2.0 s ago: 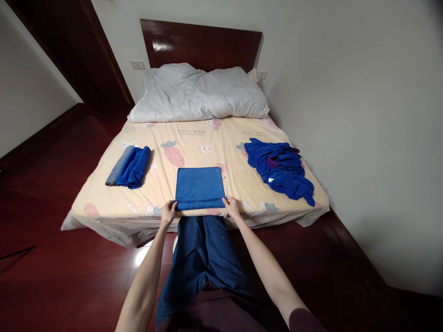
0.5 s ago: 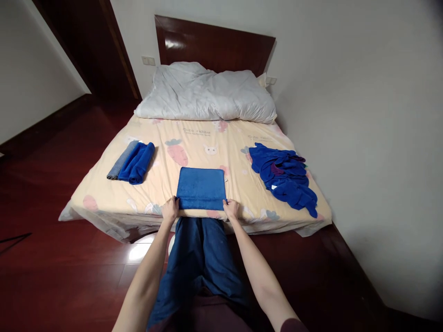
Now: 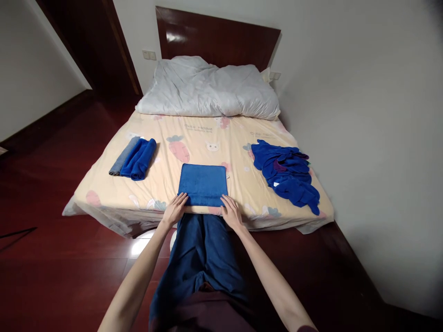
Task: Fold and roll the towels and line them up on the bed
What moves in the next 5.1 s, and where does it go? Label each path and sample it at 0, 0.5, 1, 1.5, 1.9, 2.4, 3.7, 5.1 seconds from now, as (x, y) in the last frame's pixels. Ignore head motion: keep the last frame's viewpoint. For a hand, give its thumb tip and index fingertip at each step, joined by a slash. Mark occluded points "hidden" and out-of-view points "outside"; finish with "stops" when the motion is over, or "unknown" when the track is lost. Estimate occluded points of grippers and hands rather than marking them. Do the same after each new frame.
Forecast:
left hand: (183, 206)/(189, 197) (180, 203)/(187, 196) (176, 208)/(183, 200) (176, 200)/(180, 199) (177, 200)/(180, 199) (179, 197)/(177, 201) (186, 203)/(190, 191) (180, 194)/(182, 188)
right hand: (224, 206)/(220, 197) (224, 204)/(217, 198) (229, 211)/(222, 201) (226, 205)/(222, 200) (227, 205)/(223, 201) (226, 198)/(232, 206) (226, 198)/(224, 189) (230, 197)/(226, 191)

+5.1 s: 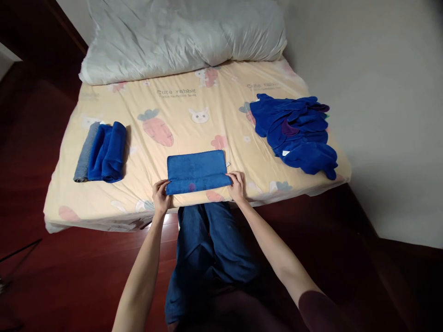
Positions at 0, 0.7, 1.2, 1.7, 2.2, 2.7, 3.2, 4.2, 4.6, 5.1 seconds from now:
teal-blue towel: (198, 172) (197, 174) (195, 177) (195, 177) (195, 176) (194, 175) (195, 180) (196, 181) (197, 182) (195, 178)
left hand: (169, 190)/(170, 182) (168, 186)/(169, 190) (169, 188)/(167, 195) (171, 192)/(174, 184) (176, 193)/(174, 180) (168, 186)/(169, 182) (165, 185)/(162, 182) (165, 183)/(163, 181) (187, 188)/(190, 178) (188, 185)/(190, 172)
right hand: (230, 181)/(225, 175) (228, 177)/(227, 181) (227, 179)/(228, 183) (227, 181)/(221, 176) (225, 186)/(220, 174) (227, 179)/(223, 175) (226, 175)/(225, 173) (231, 173)/(229, 170) (211, 190)/(210, 190) (208, 171)/(212, 176)

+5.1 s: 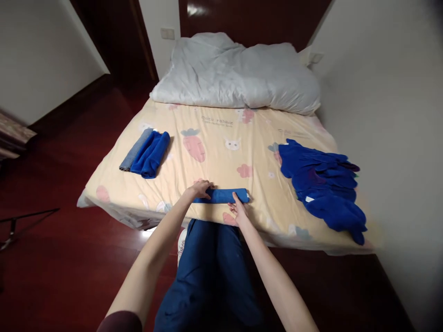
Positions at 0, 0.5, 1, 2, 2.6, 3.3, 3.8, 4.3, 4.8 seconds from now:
teal-blue towel: (221, 196) (216, 177) (174, 152) (170, 151) (175, 149) (165, 150) stops
royal blue towel: hidden hidden hidden hidden hidden (320, 157) (325, 158) outside (345, 189)
left hand: (209, 199)/(214, 188) (207, 196)/(207, 182) (176, 172)/(162, 164) (176, 171)/(148, 159) (172, 172)/(176, 168) (212, 267)/(222, 258) (213, 263)/(215, 256) (211, 263)/(213, 259) (216, 282)/(201, 251)
right hand: (232, 193)/(234, 198) (213, 168)/(217, 166) (145, 152)/(156, 145) unknown

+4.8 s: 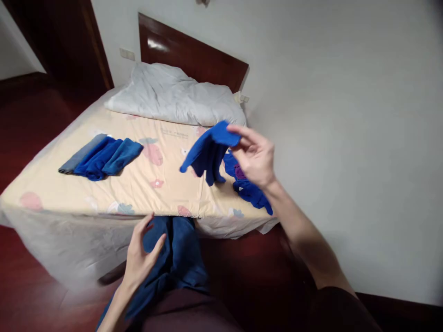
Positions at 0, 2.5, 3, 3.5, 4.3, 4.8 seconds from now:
royal blue towel: (209, 150) (159, 234) (166, 204) (172, 229) (182, 165) (186, 183)
left hand: (163, 235)/(152, 216) (1, 228)/outside (31, 200)/(24, 194) (57, 206)/(51, 204) (107, 171)/(102, 171) (117, 197)/(114, 195)
right hand: (229, 144)/(227, 129) (246, 214)/(244, 214) (258, 207)/(255, 205) (256, 204)/(254, 204) (244, 181)/(244, 182) (235, 202)/(235, 203)

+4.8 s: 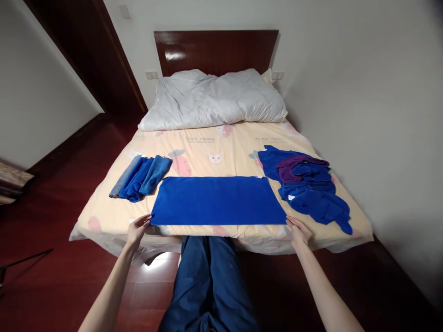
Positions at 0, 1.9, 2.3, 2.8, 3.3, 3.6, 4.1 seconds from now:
left hand: (152, 219)/(150, 215) (182, 186)/(177, 176) (213, 200)/(212, 189) (183, 213)/(181, 197) (178, 203)/(175, 193) (178, 183)/(172, 176) (170, 213)/(169, 201)
right hand: (285, 219)/(285, 218) (265, 184)/(270, 177) (231, 195)/(233, 183) (255, 207)/(257, 197) (261, 199)/(265, 189) (265, 184)/(269, 177) (273, 213)/(273, 200)

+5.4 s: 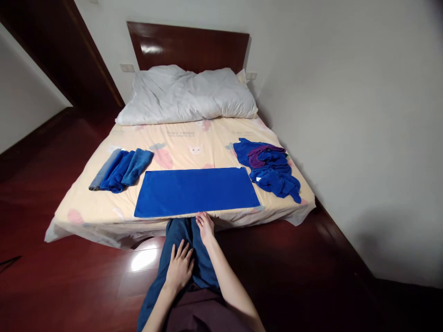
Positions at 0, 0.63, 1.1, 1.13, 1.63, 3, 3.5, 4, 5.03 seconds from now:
royal blue towel: (197, 191) (197, 191) (199, 191) (199, 191) (198, 189) (182, 162) (182, 208) (181, 162) (189, 183)
left hand: (192, 259)/(195, 250) (197, 175)/(201, 175) (203, 172)/(203, 170) (203, 172)/(202, 170) (201, 167)/(201, 165) (124, 133)/(124, 131) (125, 193)/(128, 189) (142, 138)/(139, 138) (167, 203)/(164, 201)
right hand: (202, 213)/(203, 212) (205, 209)/(204, 210) (205, 209)/(203, 210) (205, 209)/(203, 210) (205, 210)/(202, 211) (231, 133)/(236, 128) (241, 184)/(243, 179) (218, 138)/(223, 136) (215, 198)/(220, 198)

